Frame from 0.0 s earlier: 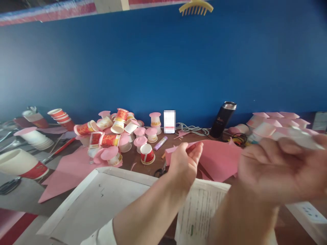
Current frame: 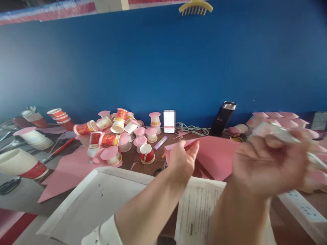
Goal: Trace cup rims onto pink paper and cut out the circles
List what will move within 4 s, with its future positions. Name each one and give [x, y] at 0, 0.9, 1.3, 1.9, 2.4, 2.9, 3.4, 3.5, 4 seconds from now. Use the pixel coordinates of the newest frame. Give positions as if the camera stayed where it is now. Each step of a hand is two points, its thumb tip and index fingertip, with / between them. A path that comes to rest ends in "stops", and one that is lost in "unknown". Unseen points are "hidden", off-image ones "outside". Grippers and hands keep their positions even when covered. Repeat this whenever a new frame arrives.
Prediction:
pink paper sheet: [212, 155] [186, 142] stops
red and white paper cup: [147, 154] [147, 154] [140, 152] [131, 151] [128, 153] stops
white pen: [291, 140] [199, 141] [199, 142] [200, 142] [198, 142] [199, 143] [198, 143] [197, 142] [200, 141]
black-handled scissors: [161, 170] [161, 170] [161, 170] [161, 170] [164, 170] [150, 165] [138, 161] [136, 162] [144, 158]
left hand: [184, 139]/[186, 137] [146, 163]/[151, 154] [148, 162]/[148, 162] [137, 154]/[126, 144] [164, 165]/[162, 161] [161, 160]/[158, 150] [151, 151]/[152, 150] [151, 151]/[152, 149] [170, 159]/[172, 161]
right hand: [299, 140]/[291, 133] [198, 139]/[197, 136] [197, 139]/[196, 136] [198, 139]/[197, 137] [197, 140]/[196, 137] [196, 139]/[196, 138] [195, 140]/[195, 138] [195, 140]/[195, 138] [199, 139]/[198, 136]

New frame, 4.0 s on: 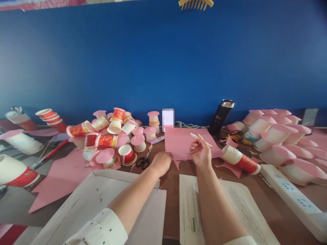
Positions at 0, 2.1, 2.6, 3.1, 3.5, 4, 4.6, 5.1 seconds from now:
red and white paper cup: [127, 154] [127, 154] [127, 154] [127, 154] [127, 154] [160, 153] [164, 156] [165, 159]
white pen: [201, 140] [185, 143] [184, 142] [183, 143] [183, 144] [185, 142] [183, 141] [181, 141]
right hand: [199, 138]/[199, 135] [182, 142]/[182, 139] [183, 141]/[182, 139] [181, 142]/[181, 140] [181, 142]/[181, 140] [184, 141]/[184, 138] [182, 140]/[181, 138] [179, 139]/[179, 137]

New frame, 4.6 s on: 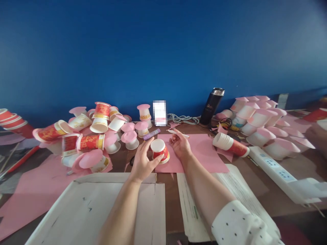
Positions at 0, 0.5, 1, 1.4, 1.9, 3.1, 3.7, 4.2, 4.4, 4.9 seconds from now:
red and white paper cup: [160, 150] [161, 154] [162, 154] [161, 155] stops
white pen: [178, 133] [176, 133] [176, 133] [182, 130] [196, 131] [182, 151] [181, 152] stops
left hand: [161, 155]/[154, 138] [163, 158]/[156, 141] [164, 159]/[159, 142] [164, 160]/[160, 147] [164, 161]/[161, 147] [164, 159]/[165, 148] [162, 156]/[165, 147] stops
right hand: [177, 132]/[176, 130] [174, 131]/[174, 129] [174, 131]/[173, 130] [180, 127]/[180, 126] [194, 127]/[193, 125] [178, 153]/[176, 153] [177, 154]/[175, 155] [175, 155]/[174, 156] stops

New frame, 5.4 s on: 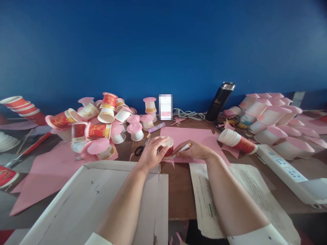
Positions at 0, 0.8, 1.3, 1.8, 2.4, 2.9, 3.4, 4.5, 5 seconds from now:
red and white paper cup: [168, 147] [168, 147] [167, 147] [167, 147] [168, 148] [167, 149] [168, 150] [144, 134] [152, 139]
white pen: [182, 150] [182, 149] [186, 140] [183, 139] [180, 138] [178, 137] [179, 138] [175, 140] [175, 139]
left hand: [168, 147]/[170, 138] [168, 147]/[170, 138] [168, 147]/[170, 138] [169, 147]/[170, 139] [167, 146]/[170, 139] [163, 143]/[170, 138] [167, 145]/[171, 139] [131, 131]/[135, 126] [146, 133]/[147, 129]
right hand: [177, 155]/[174, 153] [179, 152]/[176, 152] [180, 142]/[180, 145] [176, 141]/[176, 143] unknown

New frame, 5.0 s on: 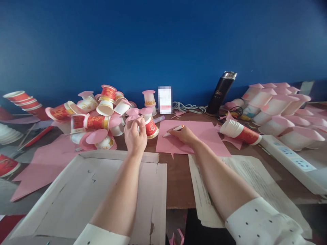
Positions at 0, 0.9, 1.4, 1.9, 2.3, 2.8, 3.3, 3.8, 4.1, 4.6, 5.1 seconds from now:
red and white paper cup: [150, 127] [150, 130] [161, 132] [167, 136] [168, 137] [168, 138] [167, 138] [166, 138] [165, 140] stops
white pen: [174, 130] [174, 129] [182, 124] [183, 124] [183, 124] [184, 124] [181, 125] [181, 125] [171, 125] [165, 133] [166, 131]
left hand: [143, 121]/[144, 118] [144, 122]/[144, 121] [157, 126]/[158, 122] [167, 132]/[167, 126] [167, 133]/[167, 127] [167, 134]/[167, 128] [161, 131]/[167, 128] [161, 133]/[165, 126] [161, 133]/[161, 128] [151, 129]/[157, 116] [159, 126]/[166, 122]

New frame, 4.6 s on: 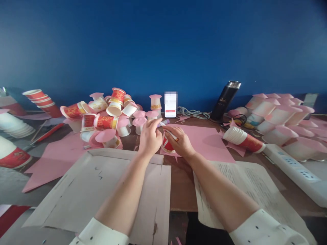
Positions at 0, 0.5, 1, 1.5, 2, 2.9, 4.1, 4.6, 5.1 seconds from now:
white pen: [171, 135] [172, 134] [158, 122] [157, 126] [159, 127] [158, 129] [162, 141] [164, 144] [153, 127]
left hand: [159, 131]/[164, 119] [166, 129]/[172, 125] [159, 125]/[158, 128] [160, 128]/[160, 129] [161, 130]/[161, 130] [160, 132]/[160, 133] [163, 147]/[160, 147] [165, 148]/[164, 150] [156, 130]/[154, 133]
right hand: [167, 133]/[163, 127] [167, 134]/[166, 128] [168, 133]/[165, 130] [164, 135]/[162, 133] [164, 135]/[162, 134] [165, 135]/[162, 134] [165, 135]/[163, 135] [165, 134]/[163, 135] [169, 132]/[168, 129]

